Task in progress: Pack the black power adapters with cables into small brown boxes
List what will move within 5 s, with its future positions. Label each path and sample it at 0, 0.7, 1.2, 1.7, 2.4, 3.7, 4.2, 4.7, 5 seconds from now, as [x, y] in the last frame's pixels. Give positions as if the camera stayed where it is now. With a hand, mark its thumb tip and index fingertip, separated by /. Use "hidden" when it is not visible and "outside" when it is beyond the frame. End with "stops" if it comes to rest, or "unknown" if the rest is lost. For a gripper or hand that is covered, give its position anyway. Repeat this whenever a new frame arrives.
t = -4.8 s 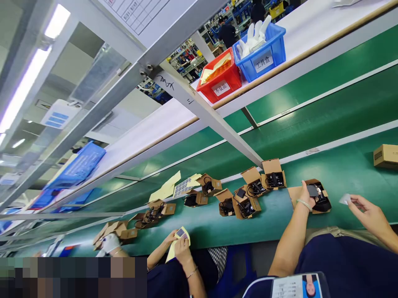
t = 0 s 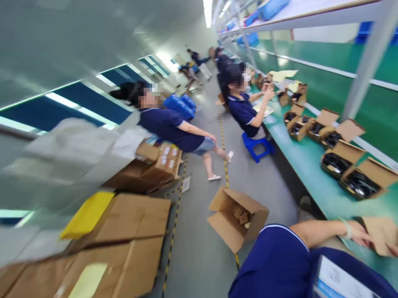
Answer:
black power adapter with cable: hidden hidden hidden [388, 224] [388, 224] outside [387, 223] [386, 230] [382, 230]

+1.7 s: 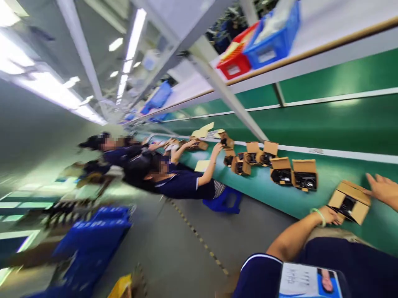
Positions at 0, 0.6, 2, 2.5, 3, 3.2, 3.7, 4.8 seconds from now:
small brown cardboard box: [349, 203] [356, 199] [363, 199] [365, 202] stops
black power adapter with cable: [348, 204] [348, 204] [355, 200] [346, 204] [350, 215] [348, 216] [351, 217] [354, 211]
left hand: [351, 220]/[346, 229] [335, 197]/[331, 198] unknown
right hand: [367, 185]/[370, 181] [349, 205]/[347, 208] [359, 210]/[352, 205] [358, 214]/[354, 210] [354, 211]/[346, 210] stops

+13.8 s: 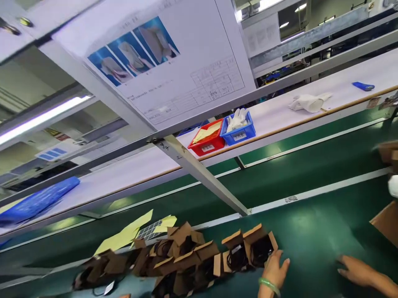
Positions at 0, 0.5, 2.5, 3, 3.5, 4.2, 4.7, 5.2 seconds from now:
small brown cardboard box: hidden hidden [366, 190] [363, 186] [339, 220] [361, 255] [359, 256] [352, 253]
right hand: [341, 272]/[335, 265] [332, 271]/[326, 262] [338, 216]/[340, 202] [353, 196]/[363, 179] [350, 215]/[342, 221] [346, 242]/[344, 236] [354, 248]/[351, 241] [360, 265]/[347, 236]

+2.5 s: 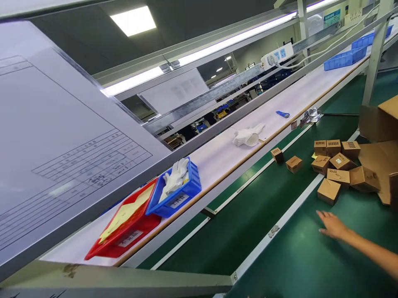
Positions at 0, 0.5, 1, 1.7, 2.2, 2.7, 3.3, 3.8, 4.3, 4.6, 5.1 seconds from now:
small brown cardboard box: [329, 191] [325, 189] [325, 236] [358, 267] [356, 269] [351, 270] [353, 262] [352, 260] [355, 269] [351, 267] [350, 266]
right hand: [323, 231]/[318, 213] [323, 201]/[323, 180] [330, 224]/[328, 234] [341, 259]/[336, 250] [349, 261]/[344, 251] [362, 279]/[338, 250] [342, 240]/[329, 230] [360, 280]/[364, 286] [370, 283]/[374, 279] [366, 274]/[367, 275] [370, 271]/[368, 270]

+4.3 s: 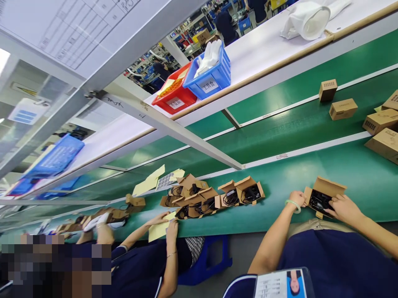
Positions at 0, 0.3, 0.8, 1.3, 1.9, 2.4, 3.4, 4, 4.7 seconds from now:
small brown cardboard box: [323, 199] [322, 197] [321, 196] [320, 191] [321, 194] stops
black power adapter with cable: [321, 202] [321, 202] [326, 202] [328, 198] [311, 200] stops
left hand: [306, 198]/[308, 202] [310, 199]/[308, 196] [317, 200]/[318, 202] [328, 196]/[326, 202] [304, 199]/[297, 201] [309, 203]/[309, 194] [307, 198]/[312, 198] [311, 196]/[315, 195] [311, 197]/[316, 196]
right hand: [327, 208]/[332, 209] [329, 204]/[329, 205] [335, 205]/[333, 204] [332, 202]/[330, 203] [329, 205]/[328, 207] [322, 199]/[318, 198] [315, 201]/[310, 200] [320, 198]/[313, 194] [319, 197]/[313, 195]

